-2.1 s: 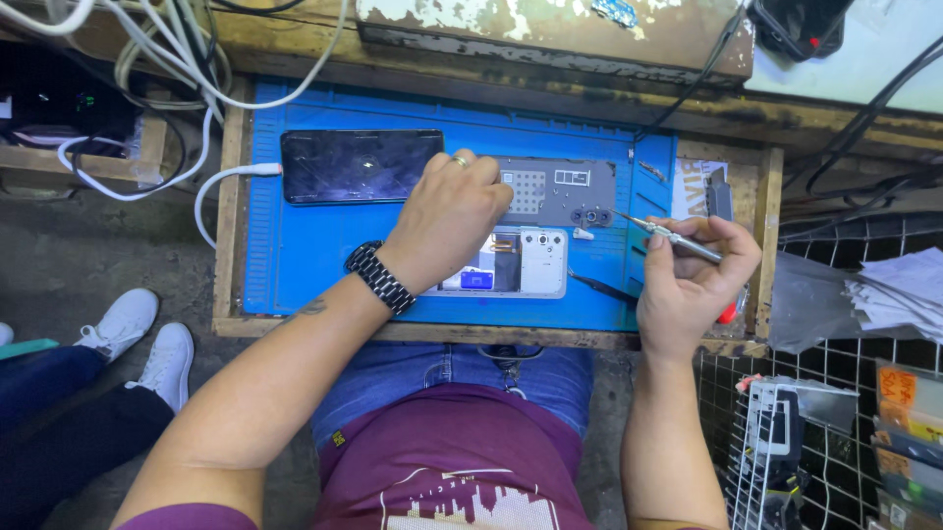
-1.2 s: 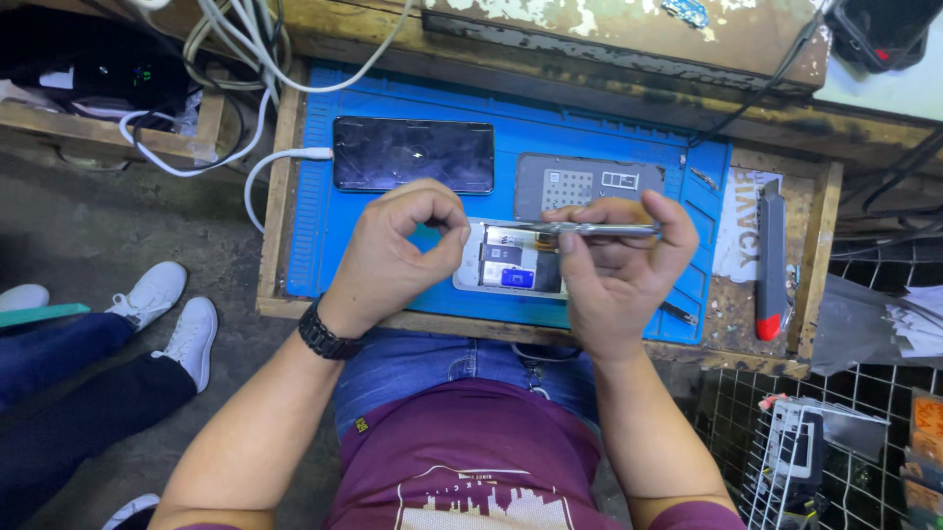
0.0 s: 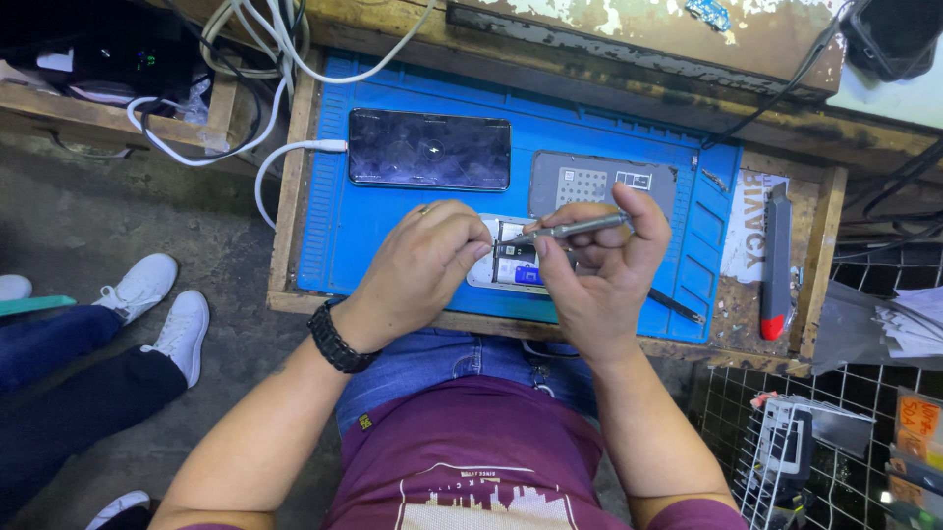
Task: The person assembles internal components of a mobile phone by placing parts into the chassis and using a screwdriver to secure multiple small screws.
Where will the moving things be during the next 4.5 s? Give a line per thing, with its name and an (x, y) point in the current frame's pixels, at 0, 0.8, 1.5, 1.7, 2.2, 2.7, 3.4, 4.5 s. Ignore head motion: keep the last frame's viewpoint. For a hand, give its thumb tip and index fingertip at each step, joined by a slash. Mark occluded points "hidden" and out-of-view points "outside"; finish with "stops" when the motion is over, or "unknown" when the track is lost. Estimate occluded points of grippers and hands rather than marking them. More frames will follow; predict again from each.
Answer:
silver precision screwdriver: (572, 230) (505, 238) (482, 233) (478, 228) (482, 231) (479, 228) (479, 235) (657, 218)
open white phone chassis: (525, 256) (544, 256) (507, 257) (505, 256) (503, 257) (502, 257) (502, 262) (542, 262)
left hand: (485, 248)/(479, 244) (459, 259)/(481, 237) (475, 292)/(467, 216) (475, 289)/(468, 217) (475, 291)/(470, 215) (476, 289)/(469, 219) (477, 291)/(471, 216) (479, 289)/(474, 230)
right hand: (539, 247)/(612, 197) (496, 251)/(507, 219) (488, 247)/(505, 238) (484, 245)/(495, 228) (490, 243)/(505, 233) (488, 241)/(502, 231) (484, 246)/(507, 234) (638, 224)/(711, 195)

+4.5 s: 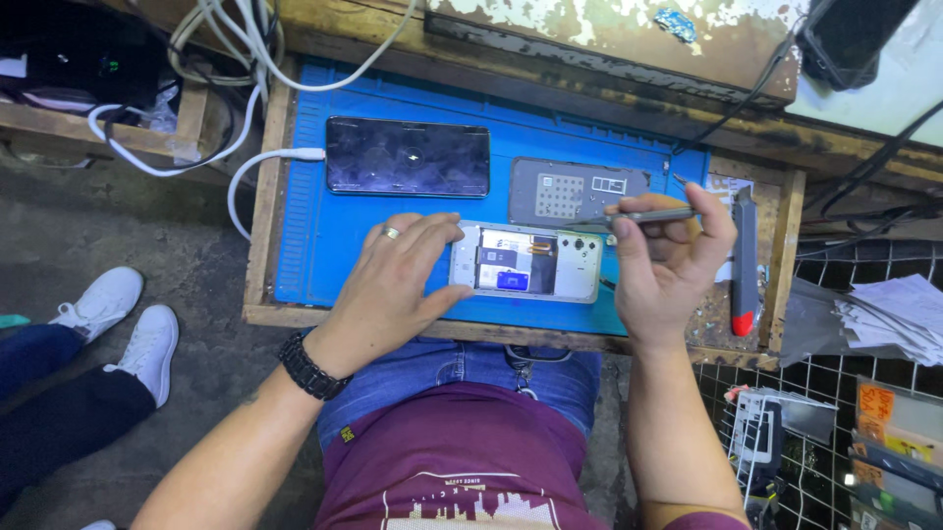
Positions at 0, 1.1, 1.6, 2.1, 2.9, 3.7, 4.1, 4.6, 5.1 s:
silver precision screwdriver: (637, 218) (714, 265) (714, 266) (584, 251) (561, 248) (518, 234) (509, 235) (485, 228) (487, 227)
open white phone chassis: (525, 262) (516, 260) (516, 260) (516, 260) (516, 260) (530, 258) (524, 255) (503, 261) (502, 259)
left hand: (465, 291)/(458, 233) (570, 164)/(565, 172) (550, 178)/(543, 179) (479, 264)/(480, 263) (477, 261)/(472, 260) (456, 258)/(481, 238) (468, 267)/(470, 223) (469, 295)/(460, 217) (470, 292)/(457, 214)
right hand: (618, 224)/(688, 195) (676, 266)/(762, 250) (678, 264)/(777, 260) (550, 266)/(647, 230) (523, 262)/(613, 229) (500, 245)/(543, 215) (502, 249)/(506, 226) (484, 237)/(509, 227) (486, 239)/(509, 228)

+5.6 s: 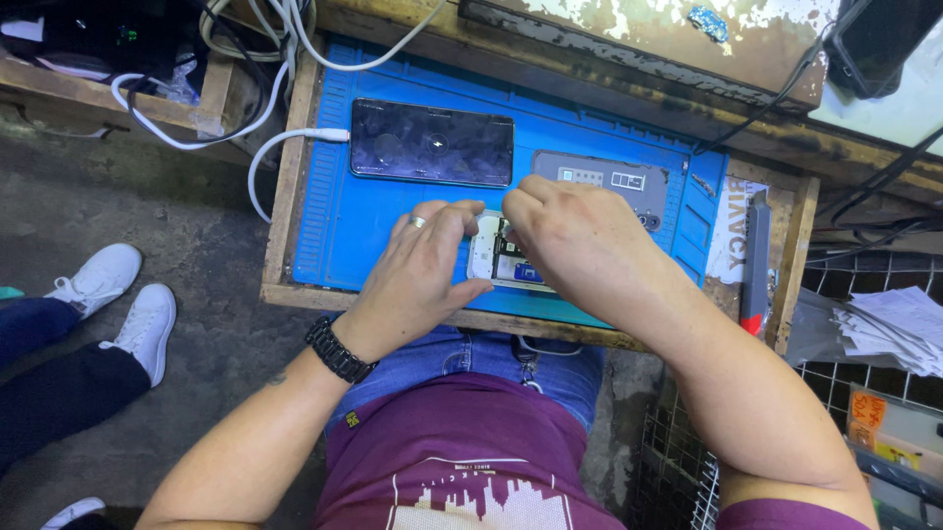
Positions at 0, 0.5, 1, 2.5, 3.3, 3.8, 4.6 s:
silver precision screwdriver: (504, 224) (506, 227) (507, 227) (739, 266) (678, 250) (579, 256) (564, 253)
open white phone chassis: (513, 256) (509, 259) (510, 259) (537, 256) stops
left hand: (485, 289)/(476, 219) (486, 289)/(478, 213) (486, 287)/(481, 212) (593, 196)/(576, 203) (518, 209)/(518, 205) (482, 261)/(474, 247) (479, 262)/(477, 252)
right hand: (513, 235)/(529, 225) (511, 239)/(532, 229) (516, 232)/(531, 223) (706, 266)/(777, 262) (657, 257)/(741, 243) (551, 271)/(639, 231) (540, 266)/(615, 221)

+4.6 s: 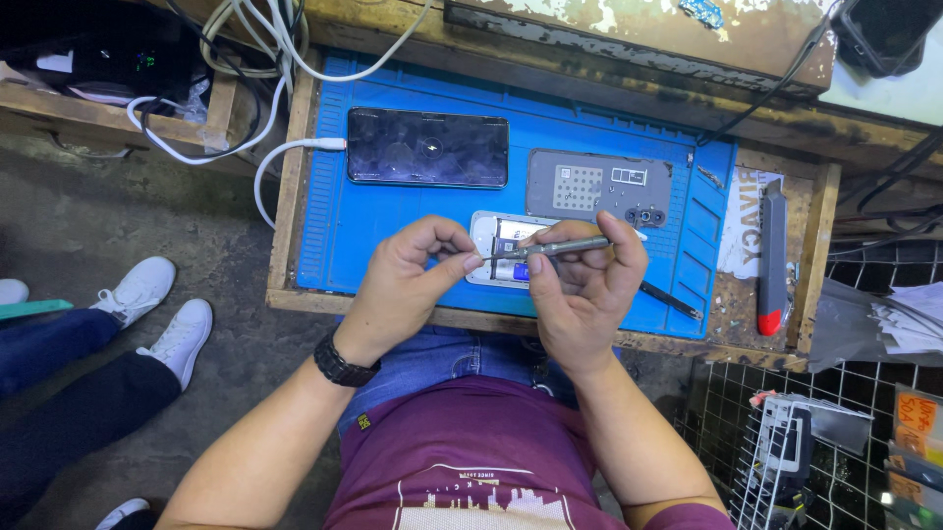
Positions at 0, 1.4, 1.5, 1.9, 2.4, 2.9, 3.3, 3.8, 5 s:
silver precision screwdriver: (557, 249) (506, 247) (500, 250) (477, 254) hidden hidden hidden hidden (758, 251)
open white phone chassis: (528, 253) (528, 253) (528, 253) (479, 257) (479, 254) (482, 242) (477, 254) (479, 263) (566, 261)
left hand: (475, 261)/(473, 251) (461, 268)/(475, 242) (462, 269)/(474, 239) (473, 292)/(471, 204) (475, 288)/(474, 207) (476, 285)/(474, 208) (473, 291)/(472, 210) (472, 292)/(472, 207) (367, 244)/(351, 216)
right hand: (534, 263)/(606, 215) (495, 259)/(513, 225) (493, 261)/(502, 231) (475, 264)/(506, 253) (479, 268)/(496, 249) (472, 272)/(494, 259) (482, 269)/(496, 254) (487, 275)/(489, 249) (770, 241)/(766, 229)

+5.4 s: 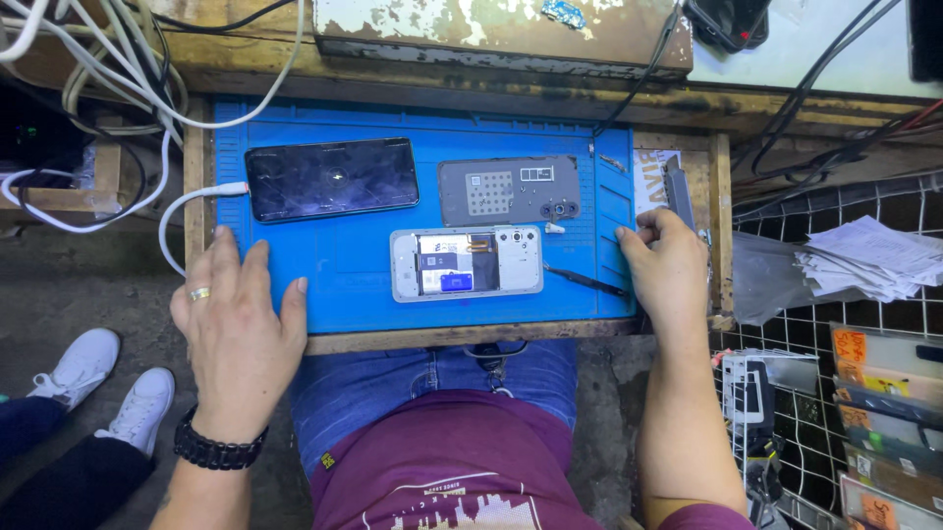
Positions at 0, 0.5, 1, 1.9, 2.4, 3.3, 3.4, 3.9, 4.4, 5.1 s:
silver precision screwdriver: hidden hidden hidden hidden (663, 259) (642, 226) (640, 223) (631, 208) (643, 204) (603, 263)
gray phone back cover: (508, 190) (508, 190) (508, 190) (508, 190) (508, 190) (531, 194) (527, 192) (523, 174) (523, 169) (530, 172)
black tweezers: (586, 281) (586, 281) (586, 281) (586, 281) (586, 281) (588, 275) (591, 275) (617, 188) (600, 195) (600, 195)
blue silicone work mat: (424, 215) (427, 216) (439, 216) (442, 216) stops
gray utility knife with red end: (679, 199) (679, 199) (679, 199) (699, 220) (702, 234) stops
left hand: (301, 287)/(259, 242) (301, 282)/(266, 241) (302, 287)/(274, 246) (273, 279)/(238, 253) (391, 303)/(378, 252) (474, 225)/(476, 198) (469, 223)/(475, 188) (464, 204)/(470, 171) (453, 200)/(461, 159) (379, 303)/(362, 277)
right hand: (624, 231)/(641, 223) (633, 228)/(648, 230) (641, 226)/(657, 227) (683, 234)/(714, 229) (648, 255)/(689, 239) (599, 290)/(598, 252) (603, 289)/(605, 254) (614, 210)/(630, 186) (631, 205)/(639, 168) (593, 270)/(633, 250)

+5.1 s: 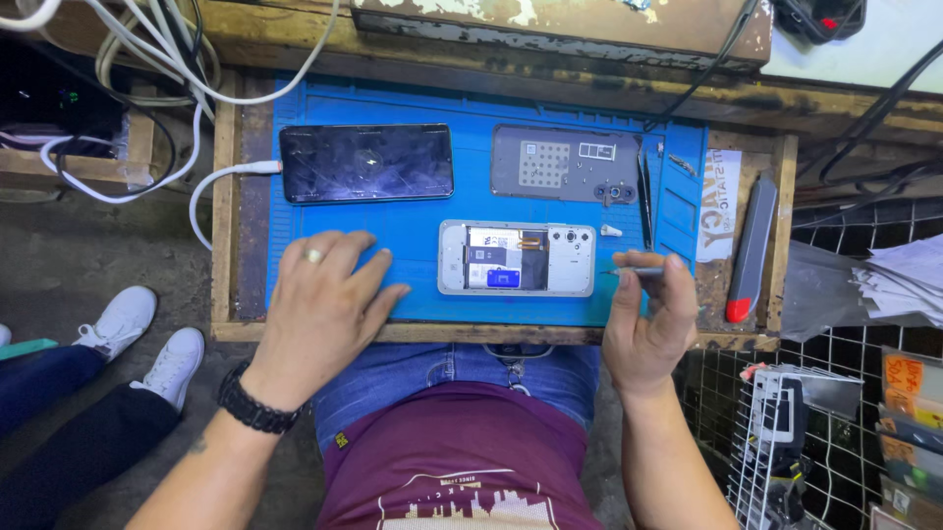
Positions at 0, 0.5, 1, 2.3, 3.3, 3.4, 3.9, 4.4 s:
silver precision screwdriver: (638, 271) (648, 280) (676, 282) (611, 278) (485, 266) (484, 269) (451, 283) hidden
open white phone chassis: (517, 259) (517, 259) (517, 259) (517, 259) (517, 259) (517, 259) (499, 247) (466, 249)
left hand: (402, 291)/(387, 263) (530, 167)/(525, 174) (550, 165)/(534, 170) (498, 258)/(512, 268) (419, 306)/(452, 273) (418, 307)/(451, 272) (434, 306)/(430, 255) (436, 302)/(423, 262)
right hand: (625, 276)/(673, 261) (625, 287)/(691, 273) (649, 282)/(726, 274) (576, 282)/(686, 277) (477, 279)/(500, 245) (474, 279)/(496, 249) (452, 300)/(482, 296) (455, 298)/(469, 290)

